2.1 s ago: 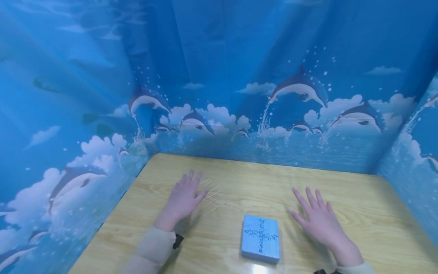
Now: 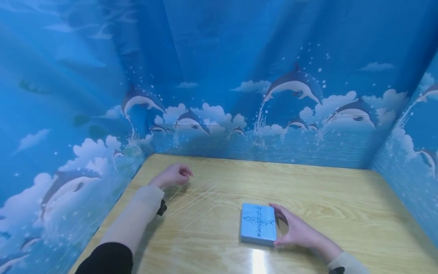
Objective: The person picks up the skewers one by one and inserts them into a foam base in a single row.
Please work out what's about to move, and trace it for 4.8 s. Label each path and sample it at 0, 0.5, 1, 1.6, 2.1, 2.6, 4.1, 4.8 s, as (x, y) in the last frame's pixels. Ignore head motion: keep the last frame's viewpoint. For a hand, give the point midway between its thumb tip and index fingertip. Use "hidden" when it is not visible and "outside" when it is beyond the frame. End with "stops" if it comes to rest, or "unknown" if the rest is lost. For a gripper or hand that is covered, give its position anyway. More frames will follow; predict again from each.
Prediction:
thin bamboo skewer: (184, 183) (230, 168) (266, 182) (274, 195) (278, 199) stops
left hand: (190, 178) (230, 172) (266, 189) (275, 197) (279, 202) (279, 202) (192, 175) (191, 188)

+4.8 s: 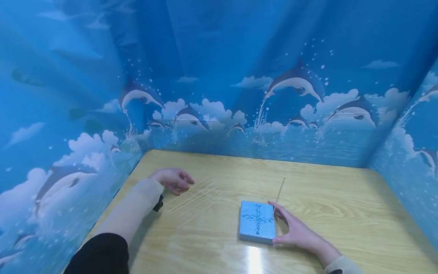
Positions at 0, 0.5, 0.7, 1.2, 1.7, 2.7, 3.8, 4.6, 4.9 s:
thin bamboo skewer: (189, 191) (188, 190) (188, 190) (188, 190) (199, 167) (264, 187) (271, 195) (272, 197) (272, 199)
left hand: (190, 185) (192, 189) (190, 189) (188, 188) (200, 166) (264, 189) (271, 196) (272, 198) (272, 201)

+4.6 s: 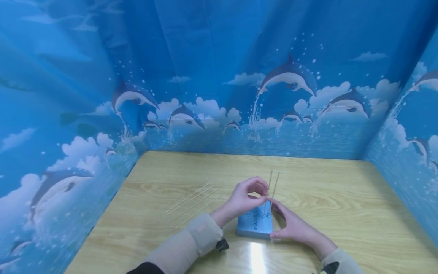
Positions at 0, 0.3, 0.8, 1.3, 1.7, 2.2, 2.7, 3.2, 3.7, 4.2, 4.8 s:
thin bamboo skewer: (188, 197) (188, 197) (188, 197) (188, 197) (188, 197) (188, 197) (190, 195) (189, 195) (189, 191) (202, 166) (237, 175)
left hand: (267, 194) (268, 197) (267, 197) (230, 174) (197, 178) (192, 186) (191, 191) (190, 191) (189, 189) (202, 169) (238, 175)

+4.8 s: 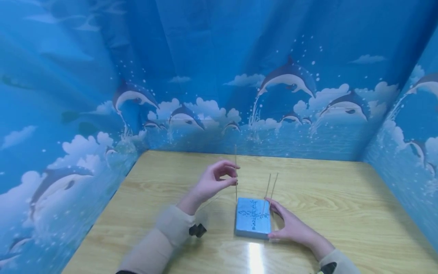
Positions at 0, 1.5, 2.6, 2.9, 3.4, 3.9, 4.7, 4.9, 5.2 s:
thin bamboo skewer: (236, 174) (261, 193) stops
left hand: (237, 175) (262, 193) (259, 192) (245, 185) (204, 177) (192, 188) (189, 195) stops

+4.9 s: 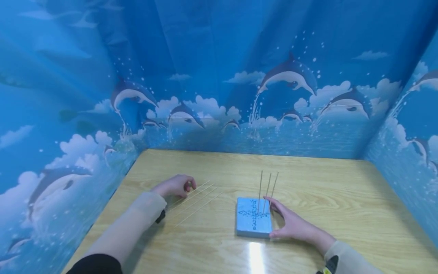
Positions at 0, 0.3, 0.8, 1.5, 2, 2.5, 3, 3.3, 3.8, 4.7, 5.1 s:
thin bamboo skewer: (188, 196) (187, 195) (185, 191) (211, 165) (244, 181) (251, 189) (254, 192) stops
left hand: (189, 194) (188, 193) (189, 184) (212, 171) (245, 185) (252, 190) (253, 193) (256, 194) (255, 195) (256, 195) (235, 180)

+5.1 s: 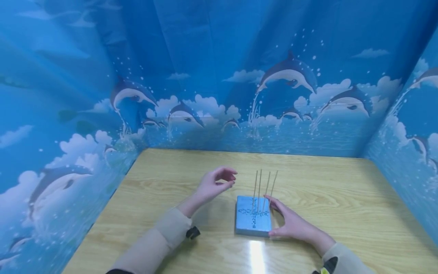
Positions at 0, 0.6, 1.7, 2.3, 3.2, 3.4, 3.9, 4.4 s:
thin bamboo skewer: (191, 197) (191, 197) (191, 198) (188, 196) (206, 174) (213, 174) (238, 184) (246, 188)
left hand: (234, 179) (199, 181) (194, 193) (192, 193) (206, 174) (214, 175) (239, 183) (247, 188)

